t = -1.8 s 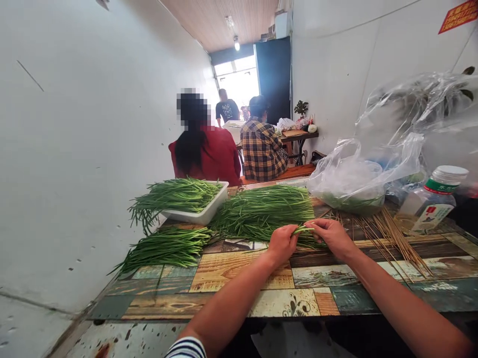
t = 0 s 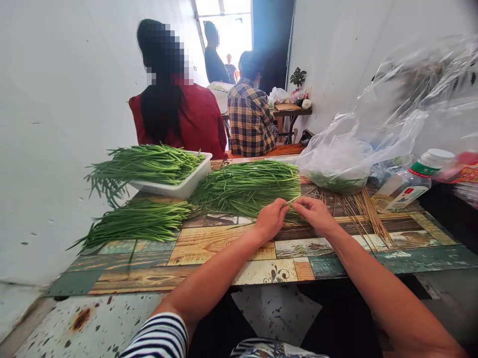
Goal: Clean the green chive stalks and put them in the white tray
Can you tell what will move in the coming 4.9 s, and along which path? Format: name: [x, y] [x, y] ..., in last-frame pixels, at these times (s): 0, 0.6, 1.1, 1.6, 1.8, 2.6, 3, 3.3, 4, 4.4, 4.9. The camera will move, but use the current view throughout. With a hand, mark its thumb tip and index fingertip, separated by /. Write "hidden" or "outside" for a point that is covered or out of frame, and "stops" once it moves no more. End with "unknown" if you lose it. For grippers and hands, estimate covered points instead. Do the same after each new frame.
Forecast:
small bunch of green chive stalks: [288, 204] [286, 203] [286, 202] [284, 203] [284, 203] [281, 202] [280, 204] [274, 201] [281, 211] [281, 206] [271, 200]
left hand: [287, 207]/[287, 209] [283, 206]/[283, 206] [283, 204]/[284, 208] [284, 209]/[284, 213] [283, 206]/[283, 210] [280, 204]/[280, 210] [280, 203]/[277, 210] [274, 200]/[276, 200] [280, 212]/[285, 210] [275, 208]/[283, 205] [275, 201]/[278, 196]
right hand: [291, 203]/[292, 208] [293, 199]/[295, 209] [293, 203]/[292, 206] [303, 196]/[298, 205] [301, 196]/[299, 203] [300, 198]/[308, 210] [290, 206]/[289, 210] [300, 206]/[303, 212] [294, 207]/[293, 207] [305, 193]/[299, 200] [299, 206]/[297, 208]

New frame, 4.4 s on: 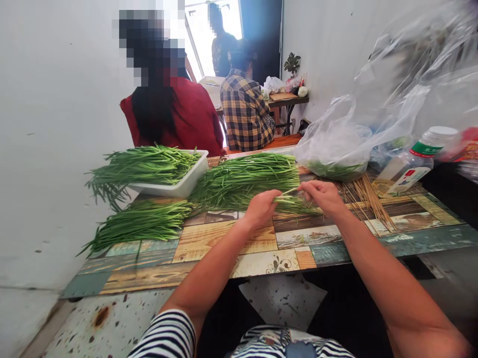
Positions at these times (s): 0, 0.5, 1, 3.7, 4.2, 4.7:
small bunch of green chive stalks: [281, 198] [270, 193] [277, 197] [287, 202] [285, 204] [284, 206]
left hand: [275, 200]/[283, 197] [274, 193]/[277, 188] [273, 200]/[280, 198] [282, 203]/[290, 193] unknown
right hand: [304, 183]/[298, 191] [298, 197]/[297, 199] [303, 184]/[303, 190] unknown

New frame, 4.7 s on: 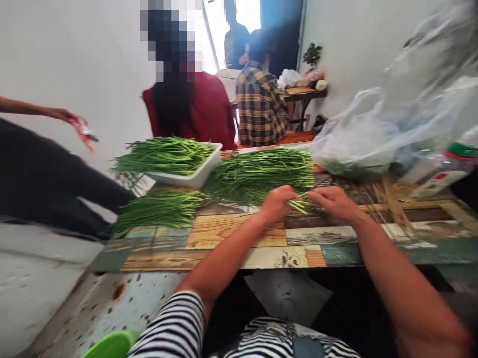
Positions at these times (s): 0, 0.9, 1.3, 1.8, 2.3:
small bunch of green chive stalks: [297, 203] [276, 186] [286, 193] [293, 194] [295, 197]
left hand: [299, 197]/[301, 204] [282, 180]/[285, 182] [291, 190]/[293, 192] [295, 196]/[298, 195] [293, 198]/[297, 196]
right hand: [309, 189]/[324, 202] [316, 188]/[314, 190] [313, 188]/[314, 189] [307, 191]/[307, 192] [318, 192]/[320, 190]

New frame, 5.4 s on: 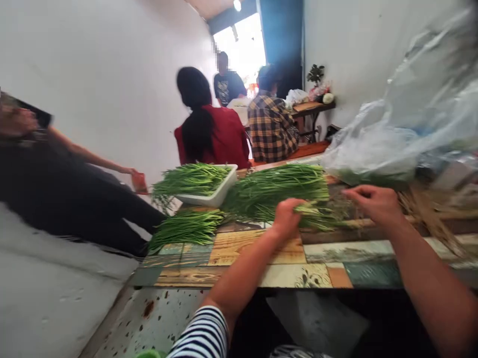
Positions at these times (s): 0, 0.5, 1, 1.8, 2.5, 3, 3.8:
small bunch of green chive stalks: [303, 209] [289, 200] [293, 204] [302, 208] [300, 205] [298, 203] [301, 209]
left hand: [302, 204]/[308, 205] [296, 197]/[298, 199] [297, 204]/[301, 196] [302, 208]/[308, 208] [301, 204]/[305, 205] [303, 201]/[308, 200] [303, 208]/[309, 210]

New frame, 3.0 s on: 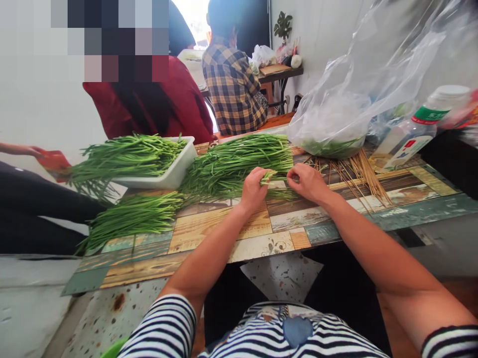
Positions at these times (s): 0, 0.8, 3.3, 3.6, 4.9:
small bunch of green chive stalks: [267, 177] [270, 183] hidden [281, 184] [271, 180]
left hand: [271, 175]/[277, 174] [272, 182]/[278, 183] unknown
right hand: [289, 178]/[288, 180] [291, 163]/[291, 171] unknown

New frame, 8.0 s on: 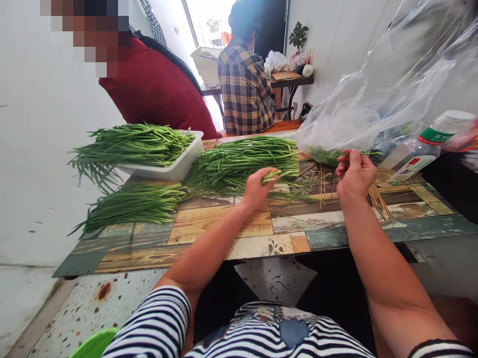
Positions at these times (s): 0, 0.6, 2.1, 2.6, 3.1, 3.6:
small bunch of green chive stalks: [269, 177] [269, 177] [267, 174] [264, 172] [265, 174] [278, 184]
left hand: [276, 173]/[276, 173] [276, 175]/[276, 181] [278, 174]/[275, 179] [274, 171]/[275, 170] [274, 172]/[277, 172] [277, 185]/[281, 188]

